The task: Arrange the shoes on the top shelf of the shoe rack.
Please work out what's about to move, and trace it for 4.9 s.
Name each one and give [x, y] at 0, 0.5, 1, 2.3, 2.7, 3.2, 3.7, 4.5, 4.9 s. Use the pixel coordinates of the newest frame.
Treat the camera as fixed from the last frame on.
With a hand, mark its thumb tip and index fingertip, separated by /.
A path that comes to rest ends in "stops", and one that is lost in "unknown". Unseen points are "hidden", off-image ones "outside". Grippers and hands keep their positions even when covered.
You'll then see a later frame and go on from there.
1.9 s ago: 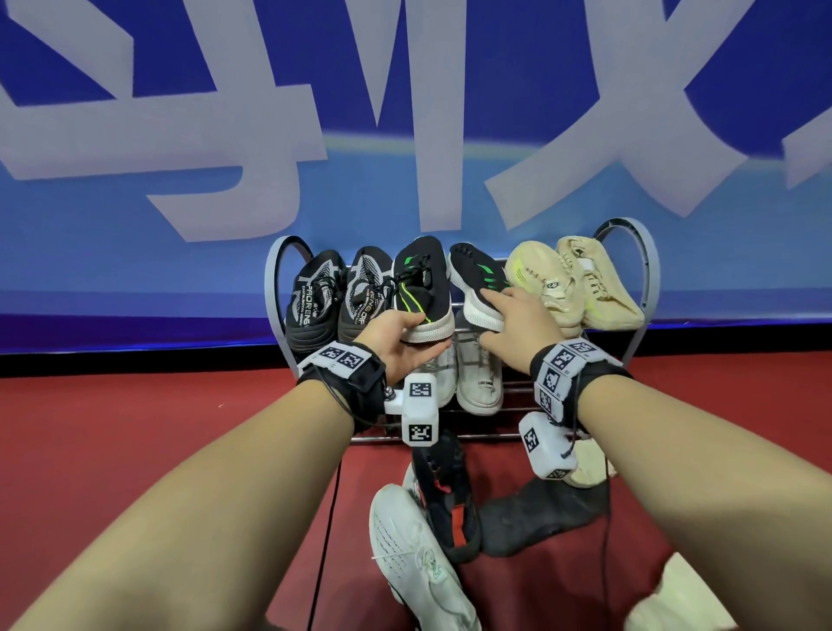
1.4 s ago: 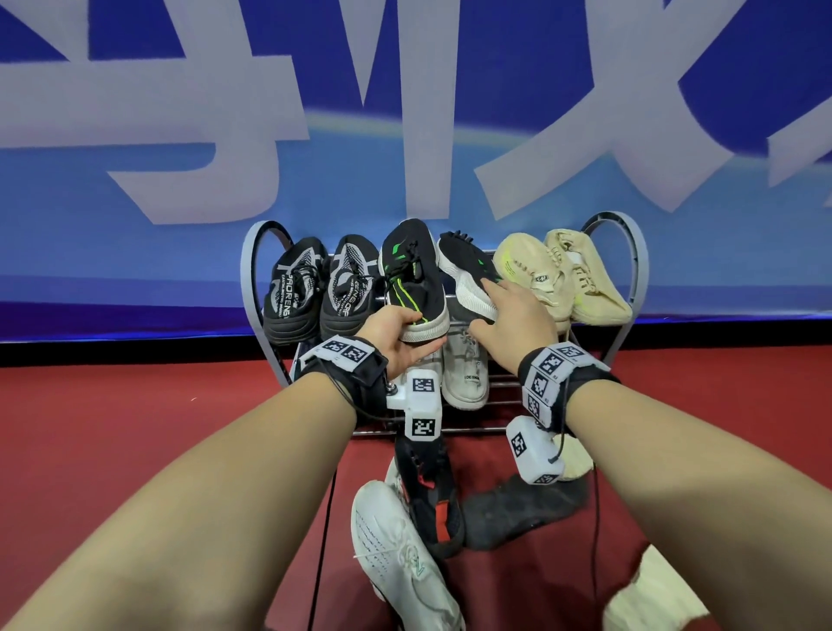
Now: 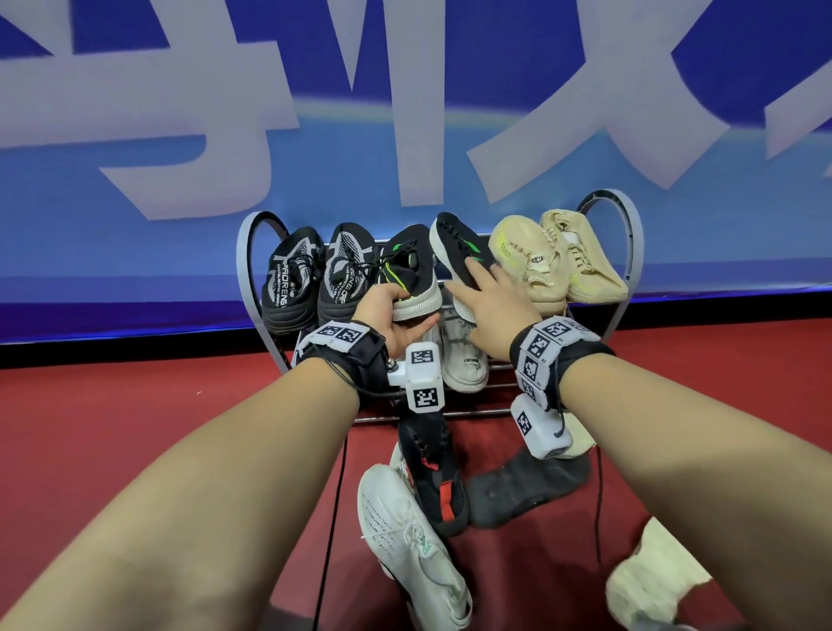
black sneaker with green stripes: [410, 271] [402, 261] [400, 262] [407, 269] [412, 266] [409, 261] [412, 263] [437, 263] [437, 263]
black sneaker with green stripes: [462, 258] [463, 248] [461, 249] [455, 257] [462, 258] [463, 256] [467, 258] [502, 259] [523, 246]
cream knit sneaker: [529, 261] [529, 261] [529, 261] [529, 261] [529, 261] [529, 261] [529, 261] [535, 256] [545, 256]
left hand: [412, 298]/[422, 293] [402, 283]/[414, 280] [399, 285]/[411, 280] [419, 310]/[429, 311] [417, 303]/[399, 314] [441, 336]/[435, 285] [423, 326]/[433, 289] [489, 286]/[477, 266] [549, 324]/[559, 277]
right hand: [476, 327]/[451, 276] [475, 308]/[465, 265] [480, 308]/[465, 267] [464, 317]/[450, 297] [468, 335]/[445, 274] [462, 321]/[450, 289] [467, 318]/[454, 289] [544, 274]/[533, 245] [603, 315]/[596, 283]

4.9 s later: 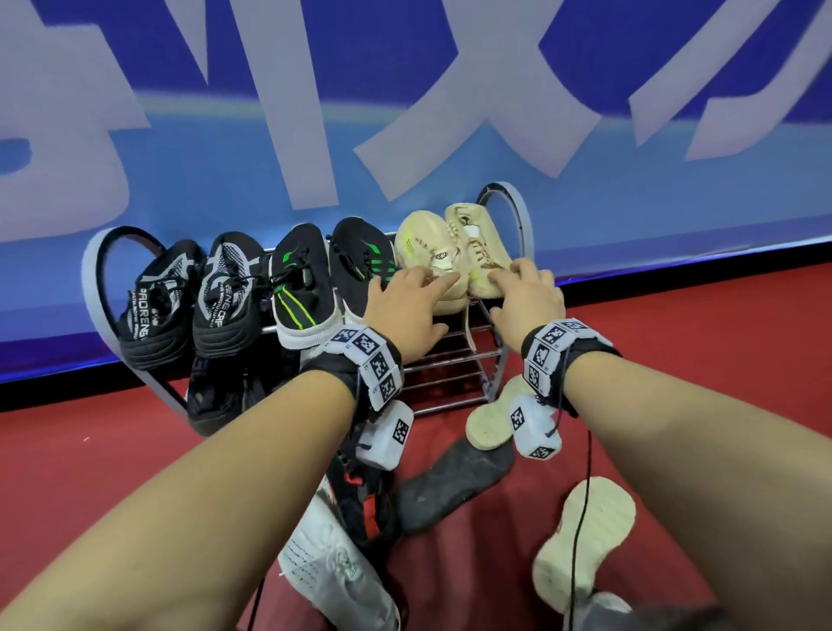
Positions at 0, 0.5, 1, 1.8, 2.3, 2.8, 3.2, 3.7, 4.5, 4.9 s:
cream knit sneaker: [478, 247] [478, 248] [488, 229] [400, 172] [405, 206] [490, 216] [480, 233] [479, 232] [473, 235] [475, 238]
left hand: [445, 324]/[452, 276] [434, 309]/[431, 288] [432, 310]/[432, 290] [411, 210]/[408, 185] [356, 206]/[362, 198] [464, 288]/[449, 261] [445, 303]/[432, 278] [441, 285]/[422, 272] [440, 283]/[423, 273] [437, 299]/[431, 276]
right hand: [499, 309]/[491, 277] [497, 299]/[481, 281] [499, 253]/[496, 248] [419, 154]/[411, 150] [455, 288]/[464, 206] [485, 244]/[494, 260] [479, 257]/[491, 277] [467, 251]/[489, 273] [498, 261]/[492, 263] [479, 278]/[485, 284]

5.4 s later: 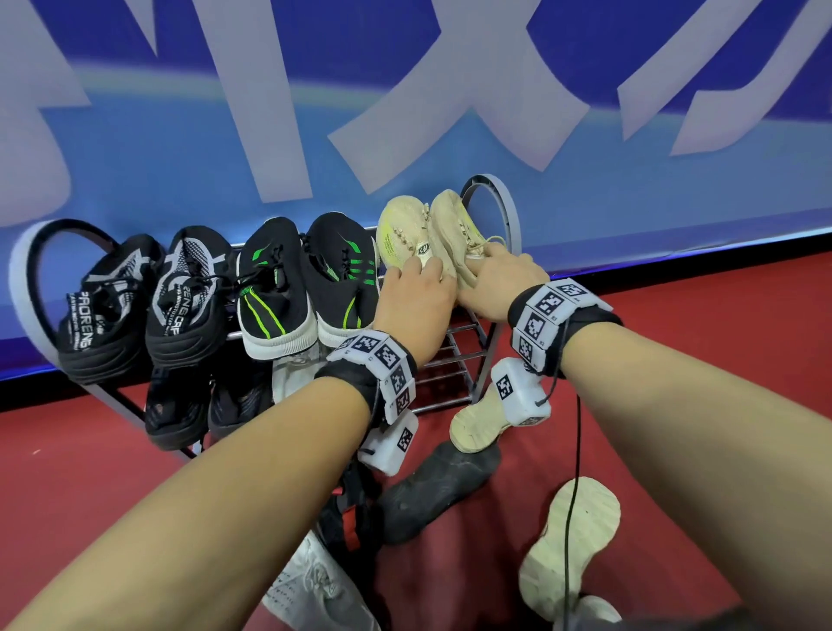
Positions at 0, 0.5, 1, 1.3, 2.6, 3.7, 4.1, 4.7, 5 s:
black sneaker with green stripes: [343, 277] [343, 277] [343, 277] [343, 277] [343, 277] [336, 262] stops
cream knit sneaker: [410, 241] [406, 241] [407, 252] [410, 251] [411, 243] [408, 258] stops
cream knit sneaker: [458, 237] [456, 236] [452, 235] [453, 232] [458, 230] [471, 245] stops
left hand: [425, 319]/[432, 310] [442, 303]/[434, 285] [438, 313]/[429, 282] [438, 315]/[433, 280] [412, 304]/[413, 278] [387, 334]/[376, 271] [391, 329]/[376, 269] [392, 330]/[378, 265] [401, 337]/[378, 269]
right hand: [457, 283]/[464, 273] [460, 279]/[475, 282] [448, 258]/[443, 258] [450, 253]/[443, 248] [474, 274]/[459, 262] [443, 315]/[413, 268] [455, 307]/[417, 271] [445, 299]/[419, 265] [425, 325]/[418, 257]

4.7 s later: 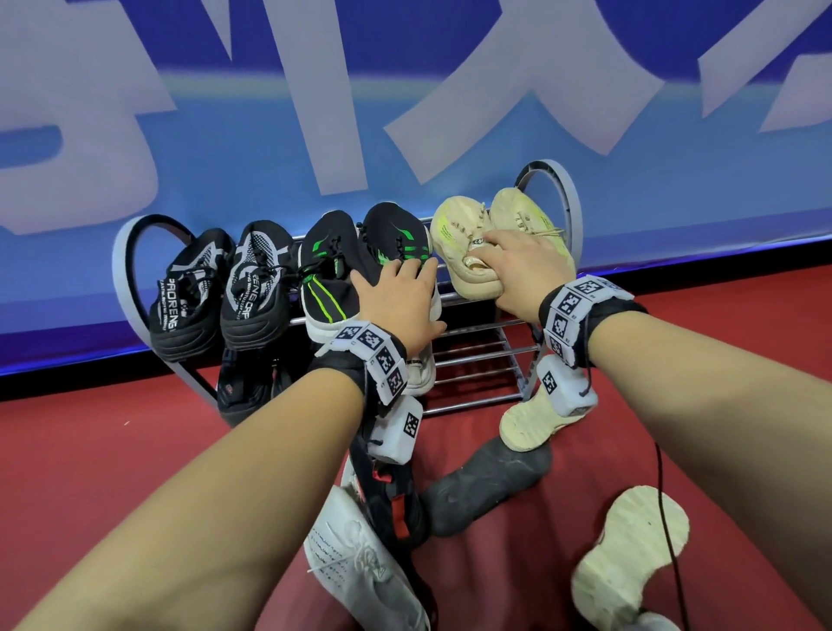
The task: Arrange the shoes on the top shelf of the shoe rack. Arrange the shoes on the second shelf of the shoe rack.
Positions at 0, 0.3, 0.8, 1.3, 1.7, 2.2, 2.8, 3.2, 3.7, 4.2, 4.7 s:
cream knit sneaker: [528, 232] [532, 232] [532, 249] stops
white sneaker with black lettering: hidden hidden [351, 363] [351, 363] [351, 363] [351, 363] [354, 360] [352, 359] [343, 376] [335, 432] [374, 447]
white sneaker with black lettering: hidden hidden [401, 361] [401, 361] [401, 361] [401, 361] [400, 346] [404, 349] [404, 364] [389, 391] [389, 391]
left hand: [445, 320]/[431, 256] [453, 328]/[432, 260] [354, 364]/[352, 332] [234, 491]/[239, 460] [242, 445]/[226, 406] [245, 425]/[233, 393] [361, 409]/[356, 369] [355, 392]/[354, 369] [338, 392]/[336, 392] [225, 481]/[214, 472] [265, 453]/[263, 407]
right hand: [499, 290]/[473, 256] [479, 316]/[472, 247] [381, 355]/[359, 302] [321, 451]/[300, 414] [293, 428]/[296, 388] [300, 411]/[302, 390] [394, 388]/[386, 377] [413, 380]/[401, 359] [416, 417]/[390, 393] [424, 415]/[431, 388] [437, 450]/[443, 450]

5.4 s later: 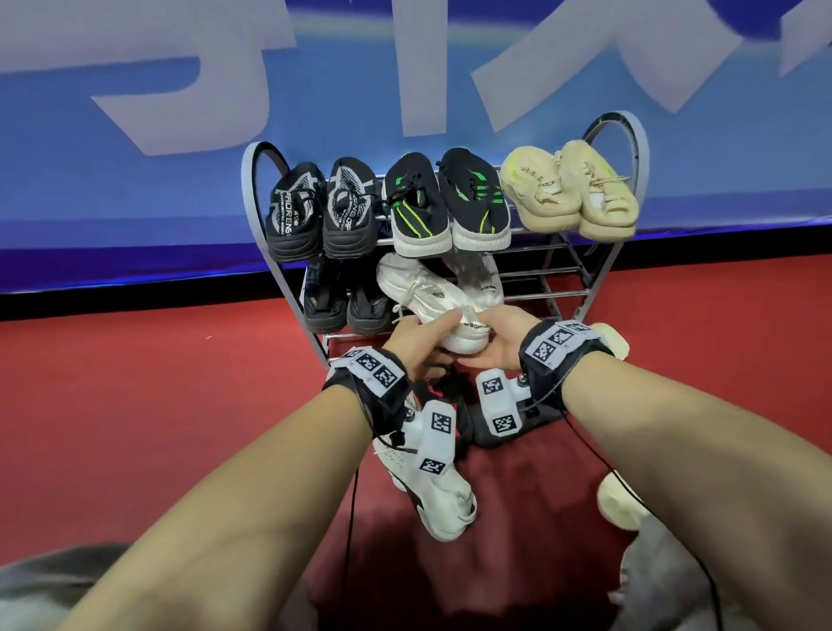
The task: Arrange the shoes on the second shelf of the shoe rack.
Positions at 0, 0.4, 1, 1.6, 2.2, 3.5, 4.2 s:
white sneaker with black lettering: [432, 302] [427, 300] [432, 298] [431, 288] [429, 287] stops
white sneaker with green tab: [430, 481] [430, 481] [430, 481] [430, 481] [430, 481] [416, 458] [415, 457]
left hand: [458, 315]/[456, 328] [433, 333]/[435, 315] [431, 323]/[436, 308] [428, 300]/[429, 308] [433, 299]/[436, 311] [392, 450]/[392, 453] [433, 521]/[434, 527]
right hand: [463, 321]/[452, 325] [480, 291]/[496, 283] [500, 294]/[505, 285] [479, 305]/[492, 293] [474, 300]/[480, 291] [464, 419]/[467, 426] [460, 498]/[456, 488]

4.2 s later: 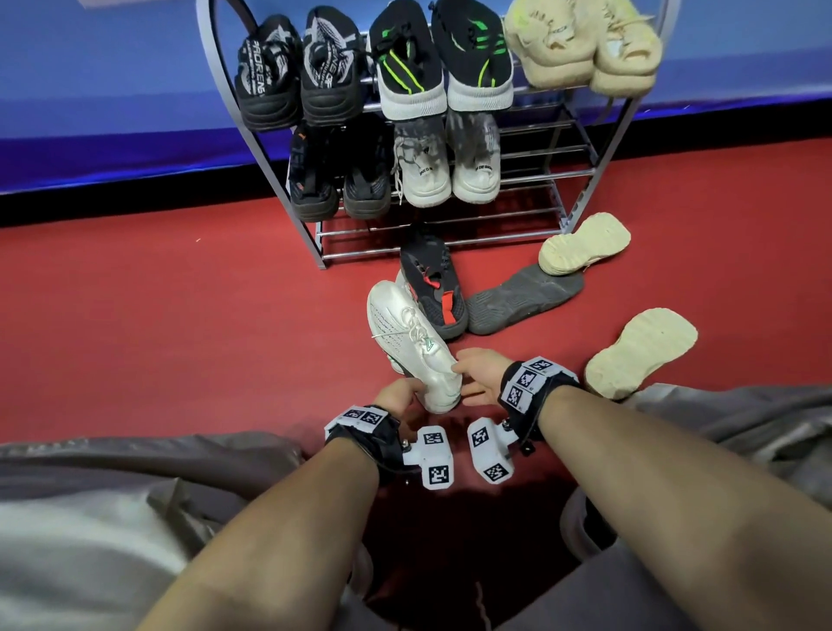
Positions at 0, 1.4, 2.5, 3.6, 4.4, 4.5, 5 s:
white sneaker with green tab: [412, 345] [369, 341] [369, 330] [405, 255] [493, 192] [503, 184] [516, 169]
white sneaker with green tab: [404, 286] [407, 317] [406, 310] [490, 248] [580, 177] [585, 166] [587, 151]
left hand: [429, 391]/[430, 396] [365, 356]/[376, 358] [363, 339]/[375, 340] [399, 271]/[406, 278] [497, 215]/[504, 216] [505, 205]/[511, 206] [522, 178]/[528, 176]
right hand: [454, 372]/[451, 366] [421, 349]/[422, 351] [407, 336]/[414, 343] [532, 283]/[521, 280] [601, 216]/[585, 216] [605, 205]/[590, 206] [602, 176]/[589, 172]

